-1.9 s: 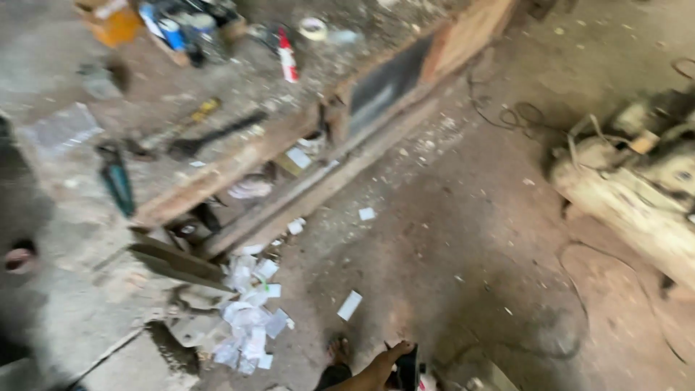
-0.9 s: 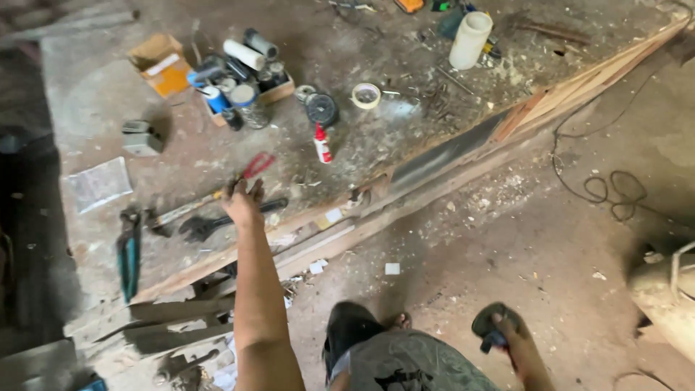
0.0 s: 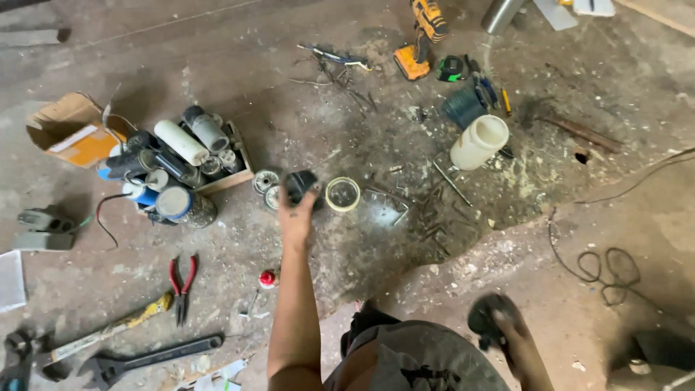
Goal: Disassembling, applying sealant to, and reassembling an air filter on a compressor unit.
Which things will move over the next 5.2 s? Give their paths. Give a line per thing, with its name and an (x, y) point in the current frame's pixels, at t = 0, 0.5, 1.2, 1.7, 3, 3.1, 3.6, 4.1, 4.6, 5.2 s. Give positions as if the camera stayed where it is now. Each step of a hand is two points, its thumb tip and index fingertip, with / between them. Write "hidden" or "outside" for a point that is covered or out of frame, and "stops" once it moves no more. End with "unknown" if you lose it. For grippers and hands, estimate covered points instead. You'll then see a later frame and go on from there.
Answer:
black air filter housing base: (491, 320) (383, 193) (400, 194) (374, 214) (401, 182) (398, 191) (399, 198) (401, 198) (398, 203) (401, 198)
round ribbed black filter lid: (491, 314) (376, 192) (391, 198) (365, 214) (390, 189) (383, 205) (389, 206) (391, 207) (389, 213) (366, 232)
dark grey round air filter with spout: (301, 186) (331, 210) stops
left hand: (316, 189)/(288, 171) (412, 213)/(374, 164) (395, 220)/(378, 203) (354, 221)/(372, 228) (408, 211)/(382, 178) (391, 207)/(374, 189) (377, 203)/(378, 202) (394, 207)/(385, 202) (371, 205)/(373, 204) (390, 243)/(348, 214)
right hand: (496, 312)/(500, 295) (376, 178)/(355, 162) (389, 170)/(371, 176) (370, 199)/(344, 193) (397, 157)/(375, 159) (388, 170)/(376, 172) (396, 176)/(390, 186) (397, 178)/(390, 190) (394, 181)/(388, 194) (406, 173)/(388, 189)

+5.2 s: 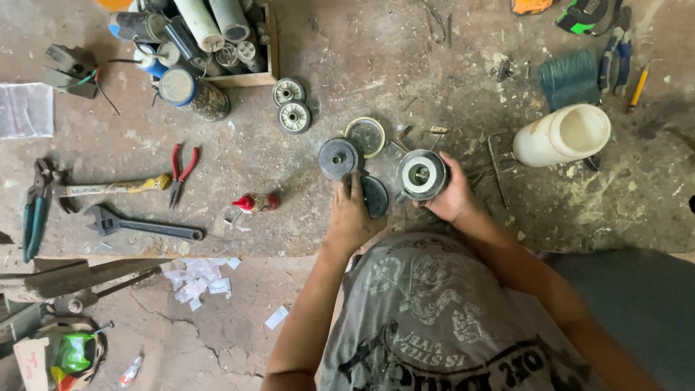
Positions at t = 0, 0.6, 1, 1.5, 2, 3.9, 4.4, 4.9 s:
black air filter housing base: (421, 177) (418, 187) (421, 178) (393, 54) (378, 88) stops
round ribbed black filter lid: (370, 197) (360, 208) stops
pleated cylindrical filter element: (419, 174) (412, 187) (358, 190) (327, 238) (331, 231) hidden (217, 147) (229, 225)
left hand: (386, 221)/(355, 171) (417, 214)/(403, 171) (364, 204)/(353, 175) (323, 247)/(321, 227) (321, 241)/(327, 237) (200, 319)/(201, 315) (208, 249)/(185, 237) (206, 230)/(204, 219)
right hand: (442, 149)/(415, 158) (428, 161)/(413, 165) (434, 151)/(415, 163) (384, 75)/(391, 27) (338, 187)/(329, 156) unknown

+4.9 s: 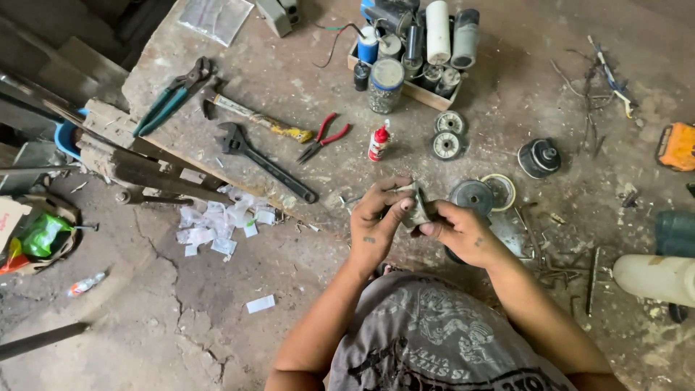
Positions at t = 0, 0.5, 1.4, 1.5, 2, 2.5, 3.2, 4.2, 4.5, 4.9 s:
black air filter housing base: (539, 157) (539, 157) (539, 157) (539, 157) (539, 157) (539, 157) (522, 148) (435, 214) (415, 226) (375, 218)
round ribbed black filter lid: (456, 254) (456, 254) (456, 254) (456, 254) (456, 254) (456, 254) (456, 254) (456, 254) (456, 254) (461, 240)
pleated cylindrical filter element: (413, 206) (419, 191) (408, 193) (397, 195) (426, 211) (408, 201) (395, 191) (433, 210) (416, 223) (377, 214)
left hand: (410, 201)/(412, 191) (428, 206)/(417, 185) (419, 214)/(401, 194) (418, 215)/(404, 200) (432, 231)/(429, 224) (421, 213)/(414, 217) (399, 209)/(398, 195) (429, 252)/(396, 186) (415, 255)/(406, 205) (356, 210)/(384, 202)
right hand: (417, 223)/(413, 216) (422, 206)/(414, 204) (420, 205)/(414, 192) (428, 206)/(420, 196) (437, 170)/(434, 188) (421, 232)/(418, 179) (550, 143)/(517, 145) (458, 190)/(420, 210) (444, 204)/(411, 231) (454, 248)/(477, 230)

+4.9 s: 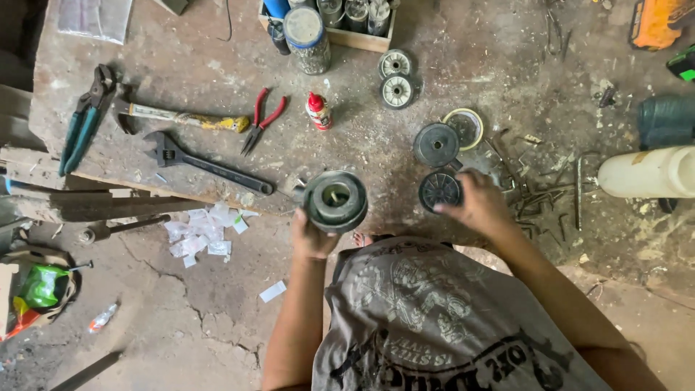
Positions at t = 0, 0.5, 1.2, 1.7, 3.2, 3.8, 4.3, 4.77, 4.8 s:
black air filter housing base: (333, 203) (339, 217) (300, 235) (295, 233) (341, 203) (329, 214) (345, 211) (342, 204) (343, 203)
round ribbed black filter lid: (440, 192) (460, 179) (432, 80) (400, 68) (348, 196) (338, 203) (357, 201) (354, 196) (355, 195)
pleated cylindrical filter element: (336, 197) (342, 216) (308, 232) (302, 232) hidden hidden hidden hidden hidden
left hand: (311, 200)/(341, 181) (304, 193)/(344, 189) (270, 227)/(302, 213) (262, 232)/(293, 215) (315, 187)/(347, 166) (303, 198)/(336, 175) (319, 191)/(353, 171) (317, 185)/(350, 166) (318, 185)/(351, 166)
right hand: (434, 203)/(454, 177) (502, 163)/(447, 155) (431, 92)/(424, 73) (411, 57)/(411, 34) (384, 172)/(392, 177) (388, 179)/(387, 177) (352, 204)/(348, 199) (345, 196)/(347, 192) (345, 196)/(348, 192)

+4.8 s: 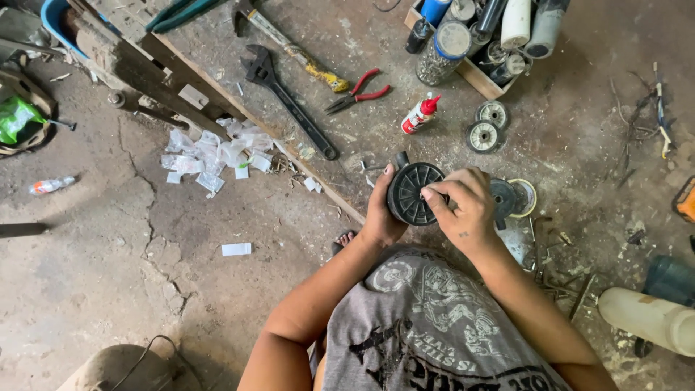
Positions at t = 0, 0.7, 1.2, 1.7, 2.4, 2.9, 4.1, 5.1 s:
black air filter housing base: (414, 194) (421, 201) (419, 198) (421, 202) (423, 207) (418, 203) (357, 283) (172, 368)
round ribbed black filter lid: (419, 194) (426, 201) (424, 197) (425, 202) (429, 207) (425, 202) (358, 276) (170, 363)
small metal wing nut: (424, 195) (434, 197) (431, 201) (436, 206) (437, 212) (429, 209) hidden hidden
left hand: (389, 167)/(422, 169) (398, 173)/(429, 177) (392, 170)/(429, 173) (395, 174)/(431, 178) (399, 179)/(432, 179) (393, 177)/(428, 177) (319, 282)/(344, 268) (125, 381)/(149, 354)
right hand: (425, 189)/(428, 187) (428, 197)/(429, 184) (435, 216)/(435, 196) (442, 213)/(437, 205) (438, 216)/(434, 206) (430, 216)/(421, 202) (359, 283)/(381, 269) (165, 380)/(166, 357)

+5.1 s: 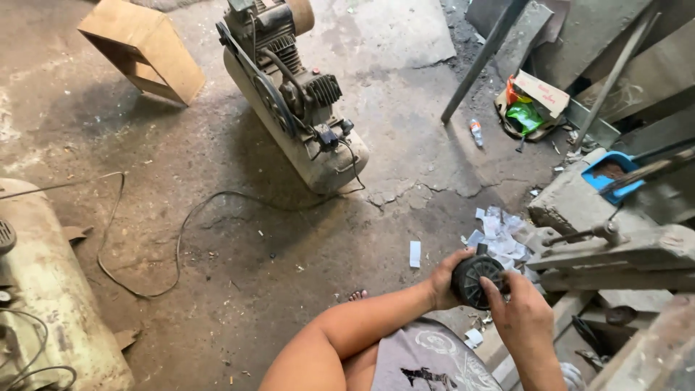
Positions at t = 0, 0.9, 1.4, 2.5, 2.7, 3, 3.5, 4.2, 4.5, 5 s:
black air filter housing base: (476, 281) (490, 127) (471, 55) (395, 8) (398, 10) (396, 8) (397, 7) (404, 7) stops
round ribbed black filter lid: (482, 282) (496, 126) (476, 53) (398, 1) (401, 5) (399, 2) (399, 1) (408, 1) stops
left hand: (474, 248)/(492, 268) (471, 105)/(484, 114) (453, 34)/(465, 41) outside outside outside outside outside outside outside
right hand: (484, 285)/(498, 286) (506, 112)/(519, 119) (485, 44)/(485, 42) outside outside outside/(406, 1) outside (404, 6)/(420, 6) (410, 1)/(413, 1) outside

